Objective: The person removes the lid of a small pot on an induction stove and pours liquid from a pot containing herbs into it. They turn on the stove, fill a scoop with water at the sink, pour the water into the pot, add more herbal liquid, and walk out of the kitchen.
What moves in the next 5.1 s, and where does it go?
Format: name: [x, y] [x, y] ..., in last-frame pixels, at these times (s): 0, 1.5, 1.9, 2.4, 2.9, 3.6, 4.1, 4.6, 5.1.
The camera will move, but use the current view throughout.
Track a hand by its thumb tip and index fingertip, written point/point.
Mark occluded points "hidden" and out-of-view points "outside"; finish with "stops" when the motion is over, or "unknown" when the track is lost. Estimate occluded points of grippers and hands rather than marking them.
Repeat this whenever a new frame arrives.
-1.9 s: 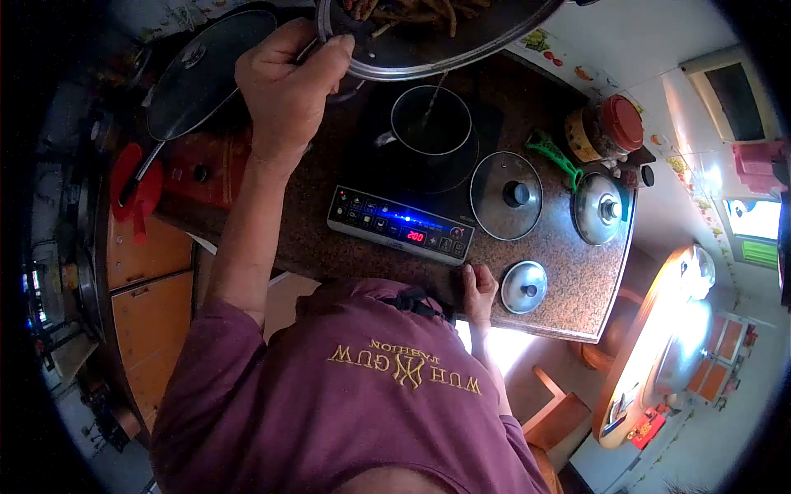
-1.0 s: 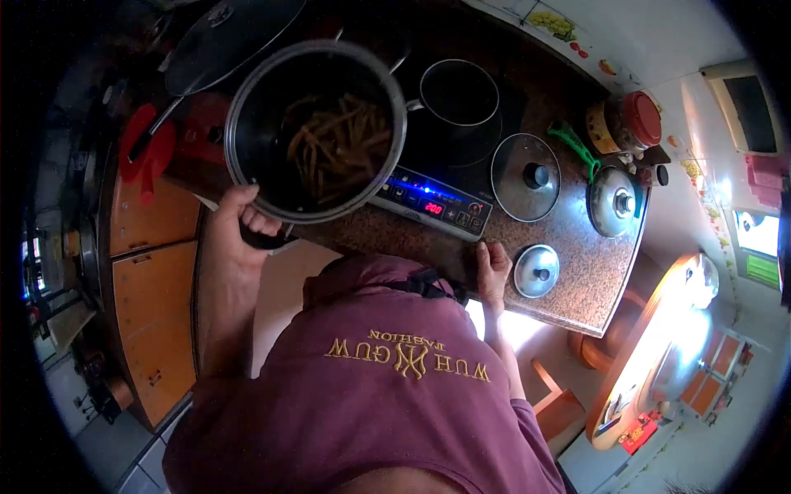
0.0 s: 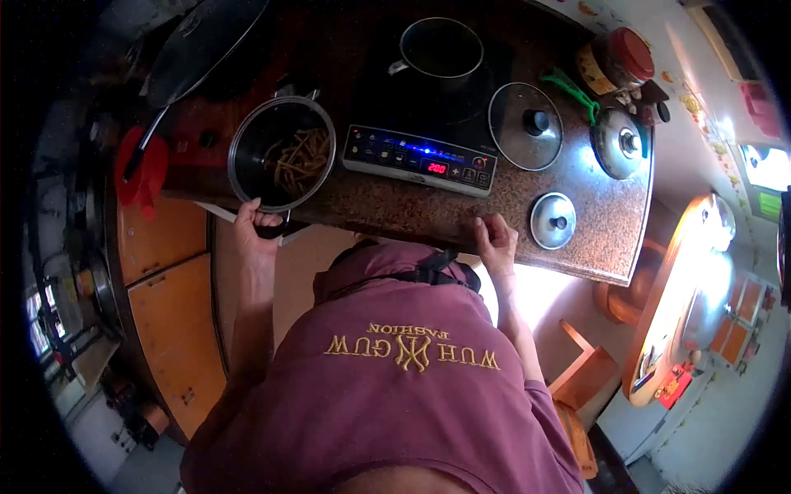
left hand: [258, 197]/[249, 217] [442, 252]/[433, 250] [415, 311]/[419, 297] [448, 357]/[451, 345] [553, 434]/[555, 429] [599, 396]/[597, 387] [585, 397]/[583, 394] [542, 423]/[544, 420] [532, 434]/[534, 431]
right hand: [477, 220]/[481, 222] [460, 275]/[466, 243] [398, 318]/[412, 295] [464, 384]/[464, 361] [561, 424]/[553, 417] [557, 402]/[551, 401] [483, 405]/[476, 404] [443, 451]/[439, 449] [425, 476]/[422, 473]

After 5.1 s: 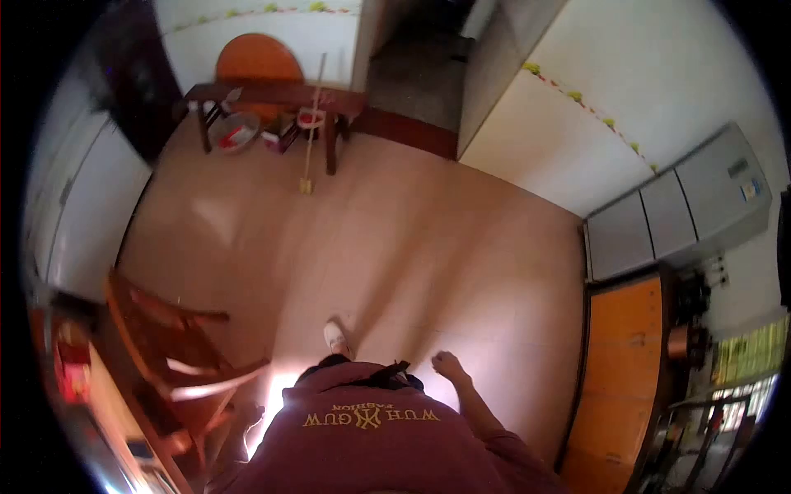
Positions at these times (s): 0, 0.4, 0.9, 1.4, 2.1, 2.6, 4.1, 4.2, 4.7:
left hand: [261, 408]/[260, 409] [329, 226]/[324, 228] [331, 249]/[323, 256] [345, 145]/[338, 150] [415, 60]/[412, 62] [400, 38]/[397, 39] [396, 3]/[394, 6] [388, 9]/[387, 12] [373, 24]/[373, 27]
right hand: [431, 358]/[434, 363] [438, 373]/[438, 383] [483, 219]/[485, 226] [466, 167]/[468, 170] [472, 120]/[473, 120] [446, 72]/[448, 75] outside outside outside

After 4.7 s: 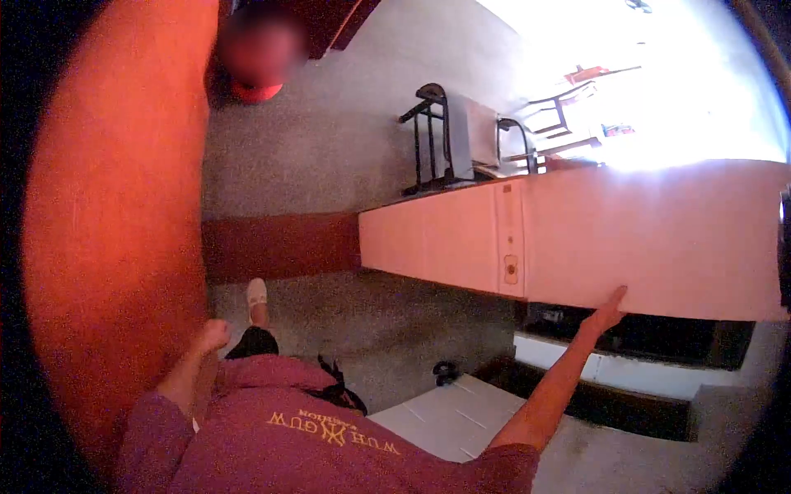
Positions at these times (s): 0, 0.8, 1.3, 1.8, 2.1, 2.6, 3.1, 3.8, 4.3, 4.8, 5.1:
left hand: [229, 330]/[224, 331] [245, 308]/[242, 313] [251, 301]/[247, 307] [254, 301]/[248, 307] [255, 298]/[249, 304] [254, 301]/[250, 306] [253, 306]/[249, 310] [258, 301]/[251, 306] [251, 307]/[246, 310] [249, 314]/[244, 315] [260, 348]/[255, 349]

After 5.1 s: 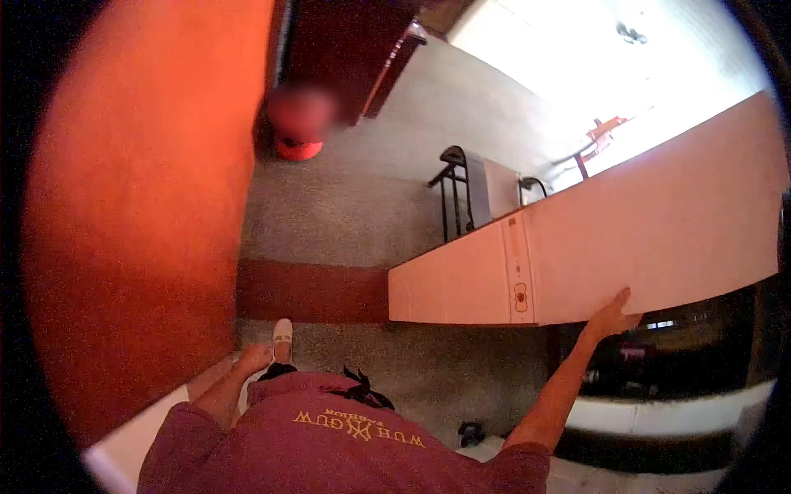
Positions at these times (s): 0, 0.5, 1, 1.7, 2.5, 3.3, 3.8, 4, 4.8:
left hand: [270, 355]/[265, 357] [270, 422]/[268, 423] [240, 484]/[243, 482] outside outside unknown
right hand: [628, 289]/[640, 303] [611, 296]/[632, 309] [339, 389]/[345, 382] [181, 446]/[182, 437] unknown

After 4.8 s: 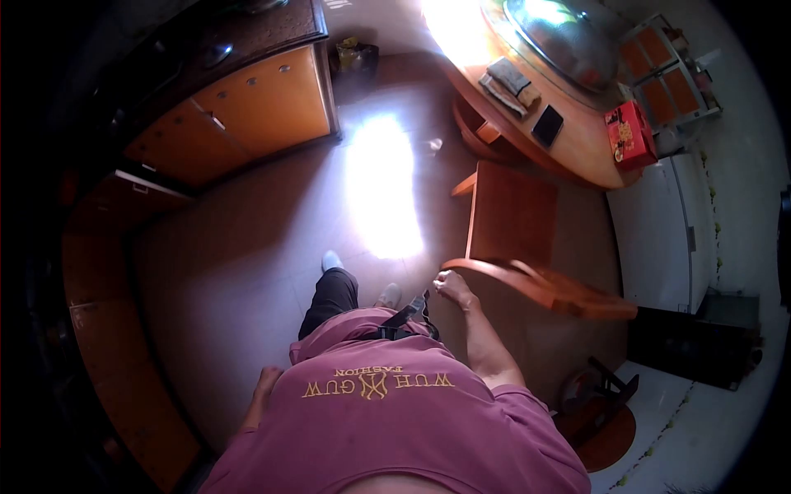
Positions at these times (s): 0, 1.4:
left hand: [279, 368]/[281, 373] [474, 56]/[467, 60]
right hand: [436, 284]/[438, 287] [559, 58]/[560, 60]

